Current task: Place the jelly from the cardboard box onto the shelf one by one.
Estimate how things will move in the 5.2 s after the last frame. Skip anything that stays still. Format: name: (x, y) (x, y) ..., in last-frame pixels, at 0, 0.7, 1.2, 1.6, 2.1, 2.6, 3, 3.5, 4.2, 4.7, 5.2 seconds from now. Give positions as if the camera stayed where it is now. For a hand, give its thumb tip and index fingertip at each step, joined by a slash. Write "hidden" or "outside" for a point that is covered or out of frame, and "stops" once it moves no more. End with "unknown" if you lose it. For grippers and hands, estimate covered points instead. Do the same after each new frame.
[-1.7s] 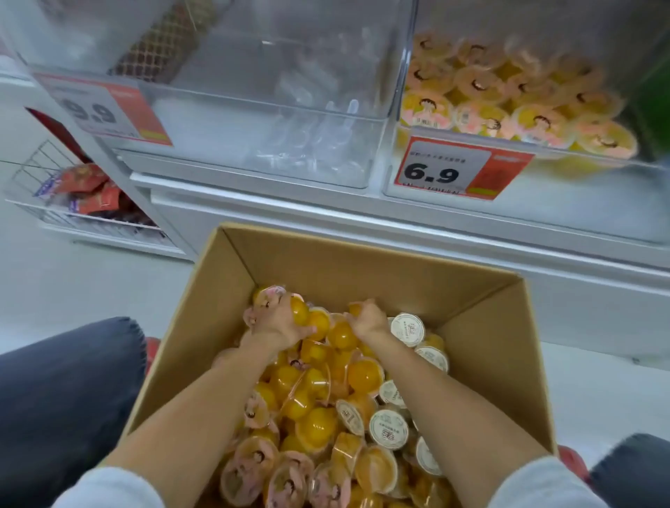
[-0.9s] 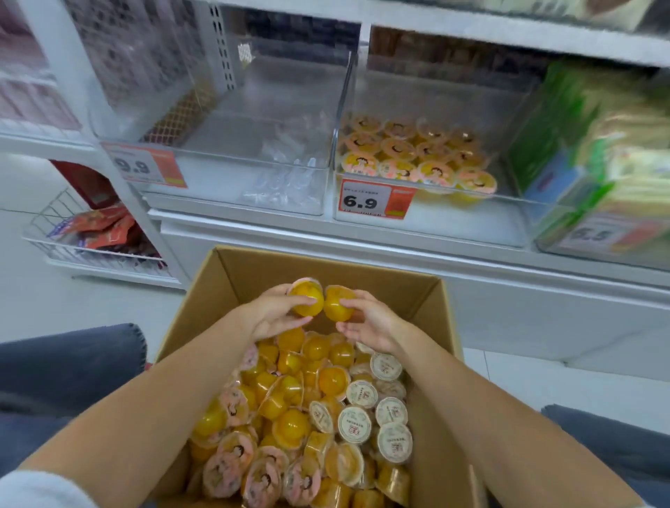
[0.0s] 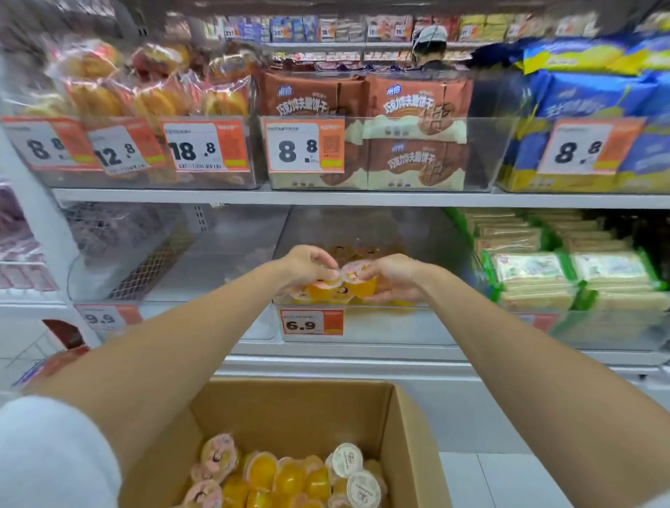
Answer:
orange jelly cup with pink lid: (323, 286) (324, 299) (315, 310) (313, 313) hidden hidden hidden (299, 308) stops
orange jelly cup with pink lid: (359, 279) (354, 313) (355, 319) (345, 321) hidden hidden hidden hidden hidden hidden hidden
orange jelly cup with pink lid: hidden hidden hidden hidden hidden hidden (212, 456) (225, 457) (290, 384) (374, 281) (369, 315)
orange jelly cup with pink lid: hidden hidden hidden hidden hidden hidden (280, 479) (258, 468) (323, 390) (412, 277) (410, 316)
left hand: (339, 278)/(337, 271) (333, 305)/(326, 296) (325, 297)/(327, 293) (334, 304)/(329, 300) (341, 304)/(327, 279) (292, 358)/(288, 366) (216, 471)/(205, 479) (222, 466)/(215, 447) (302, 371)/(307, 374) (382, 276)/(365, 272) (371, 307)/(365, 297)
right hand: (359, 283)/(355, 281) (354, 320)/(355, 299) (361, 316)/(369, 309) (335, 302)/(355, 319) (395, 289)/(418, 296) (331, 345)/(327, 346) (284, 476)/(288, 454) (248, 482)/(270, 458) (323, 363)/(322, 397) (396, 268)/(416, 266) (407, 316)/(424, 319)

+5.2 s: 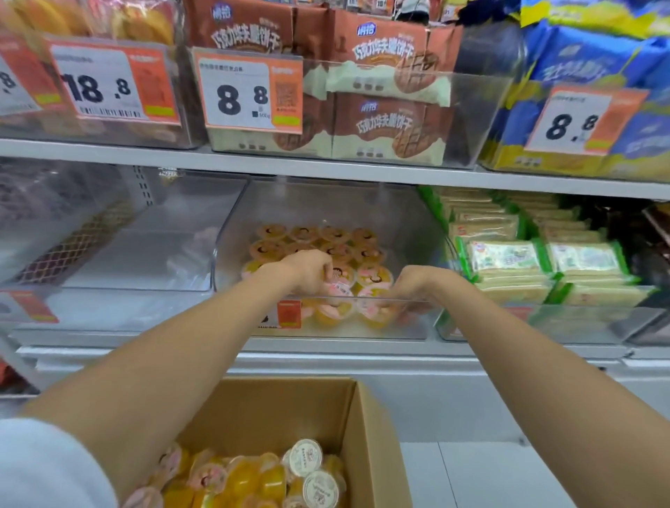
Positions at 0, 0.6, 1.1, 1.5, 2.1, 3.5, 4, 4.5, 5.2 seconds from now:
orange jelly cup with pink lid: hidden hidden hidden (162, 463) (163, 463) (260, 368) (313, 241) (327, 240) (342, 235)
orange jelly cup with pink lid: hidden hidden hidden hidden (234, 475) (308, 366) (363, 250) (393, 222) hidden
left hand: (334, 296)/(329, 285) (314, 273)/(310, 286) (189, 436)/(184, 450) (165, 473)/(145, 443) (163, 483)/(151, 459) (280, 360)/(287, 354) (329, 237)/(318, 241) (338, 240)/(319, 233) (332, 228)/(340, 232)
right hand: (374, 307)/(392, 310) (377, 271)/(381, 265) (254, 433)/(250, 434) (211, 478)/(224, 488) (212, 480)/(225, 485) (281, 378)/(301, 332) (354, 243)/(369, 255) (385, 221)/(395, 238) (346, 231)/(346, 230)

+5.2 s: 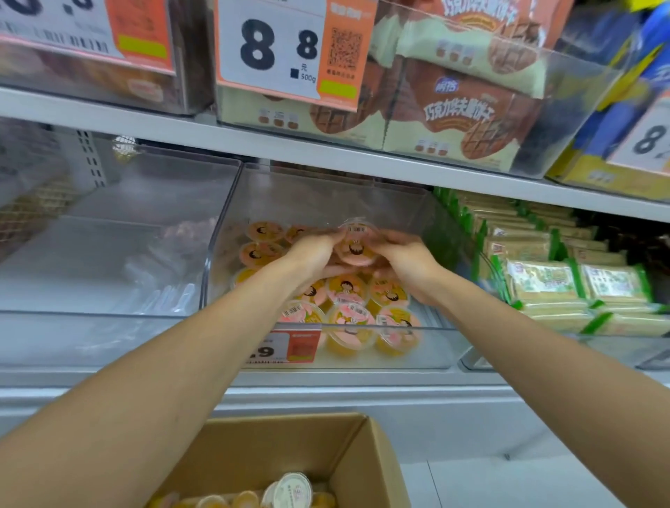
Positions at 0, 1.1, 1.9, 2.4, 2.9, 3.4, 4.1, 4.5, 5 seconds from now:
orange jelly cup with pink lid: hidden hidden outside outside (251, 437) (352, 259) (348, 267) (376, 273) (425, 324)
orange jelly cup with pink lid: hidden hidden outside outside (295, 442) (426, 259) (418, 293) hidden hidden
left hand: (347, 234)/(353, 239) (317, 273)/(327, 274) outside outside (276, 469)/(254, 446) (377, 284)/(340, 248) (368, 286)/(337, 255) (395, 302)/(356, 243) (351, 284)/(349, 261)
right hand: (364, 239)/(360, 236) (422, 271)/(409, 264) outside outside (308, 411)/(290, 433) (424, 246)/(439, 261) (422, 286)/(421, 292) (376, 279)/(376, 278) (425, 305)/(440, 315)

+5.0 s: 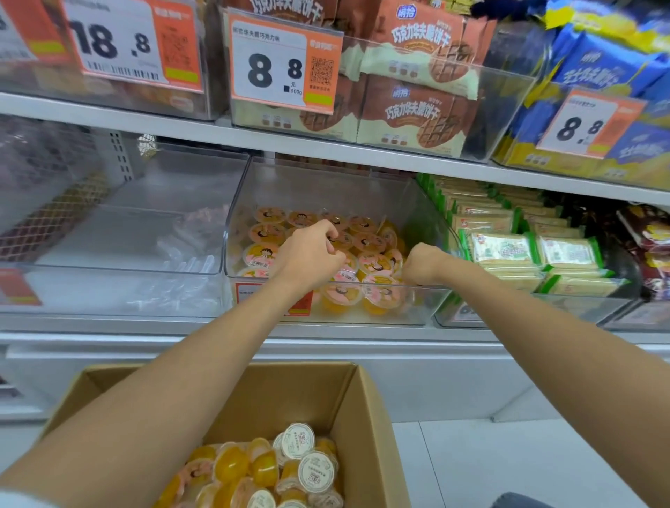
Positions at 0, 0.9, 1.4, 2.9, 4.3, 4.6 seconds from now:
orange jelly cup with pink lid: hidden (145, 457) (157, 450) (294, 217) (273, 207) (273, 207)
orange jelly cup with pink lid: hidden (222, 472) (226, 465) (345, 210) (305, 211) (305, 211)
left hand: (339, 253)/(339, 235) (135, 504)/(139, 496) (171, 455)/(135, 442) (312, 228)/(273, 204) (277, 273)/(277, 272) (200, 414)/(201, 412)
right hand: (405, 274)/(415, 280) (260, 488)/(254, 471) (243, 501)/(213, 486) (329, 211)/(341, 217) (325, 262)/(318, 254) (268, 394)/(259, 384)

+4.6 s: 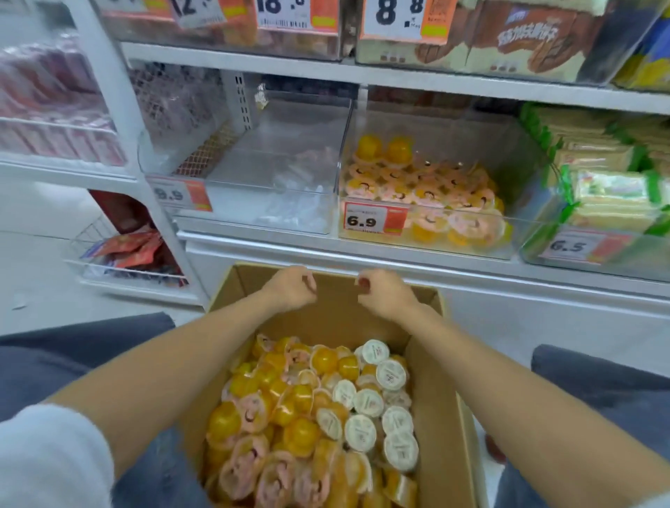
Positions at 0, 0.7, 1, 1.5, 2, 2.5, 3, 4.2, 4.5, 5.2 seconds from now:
orange jelly cup with pink lid: hidden (277, 357) (280, 347) (323, 282) (411, 179) (437, 151) (429, 155) stops
orange jelly cup with pink lid: hidden (322, 362) (318, 356) (361, 288) (449, 174) (470, 152) (460, 158) stops
orange jelly cup with pink lid: hidden hidden hidden hidden hidden hidden hidden hidden (270, 377) (286, 345)
left hand: (313, 301)/(315, 298) (292, 369)/(273, 367) (287, 358)/(272, 359) (342, 293)/(323, 276) (438, 180)/(417, 180) (459, 147)/(444, 150) (436, 153)/(428, 138) (329, 298)/(325, 297) (265, 387)/(262, 384) (293, 358)/(286, 344)
right hand: (363, 296)/(355, 289) (329, 378)/(324, 352) (323, 367)/(324, 347) (351, 294)/(360, 264) (442, 184)/(457, 156) (461, 147)/(478, 134) (460, 158)/(468, 147) (361, 295)/(355, 292) (330, 382)/(322, 368) (321, 358)/(333, 333)

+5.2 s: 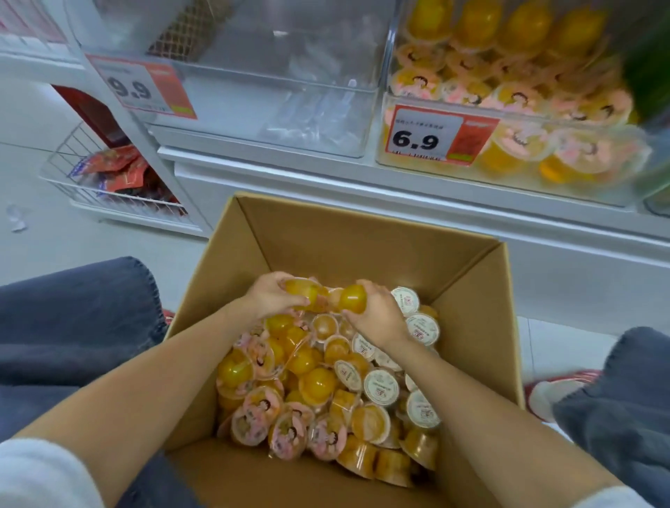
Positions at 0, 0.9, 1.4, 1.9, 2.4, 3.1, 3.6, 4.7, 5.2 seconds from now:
orange jelly cup with pink lid: (301, 293) (486, 7) (439, 47) (429, 43) stops
orange jelly cup with pink lid: (351, 299) (593, 12) (491, 55) (480, 46) stops
orange jelly cup with pink lid: hidden hidden hidden hidden hidden (272, 335) (360, 237) (536, 47) (565, 38)
orange jelly cup with pink lid: hidden hidden hidden hidden hidden (300, 331) (407, 239) (587, 56) (631, 45)
left hand: (309, 310)/(301, 292) outside (445, 38)/(446, 29) (467, 53)/(454, 49) (328, 264)/(327, 273) (286, 354)/(275, 351) (376, 265)/(358, 224) (528, 84)/(527, 25) (413, 173)/(408, 175)
right hand: (342, 311)/(356, 281) (557, 20)/outside (498, 68)/(510, 46) (525, 54)/(514, 50) (382, 268)/(376, 266) (292, 343)/(302, 322) (380, 249)/(408, 223) (582, 83)/(595, 48) (449, 182)/(454, 177)

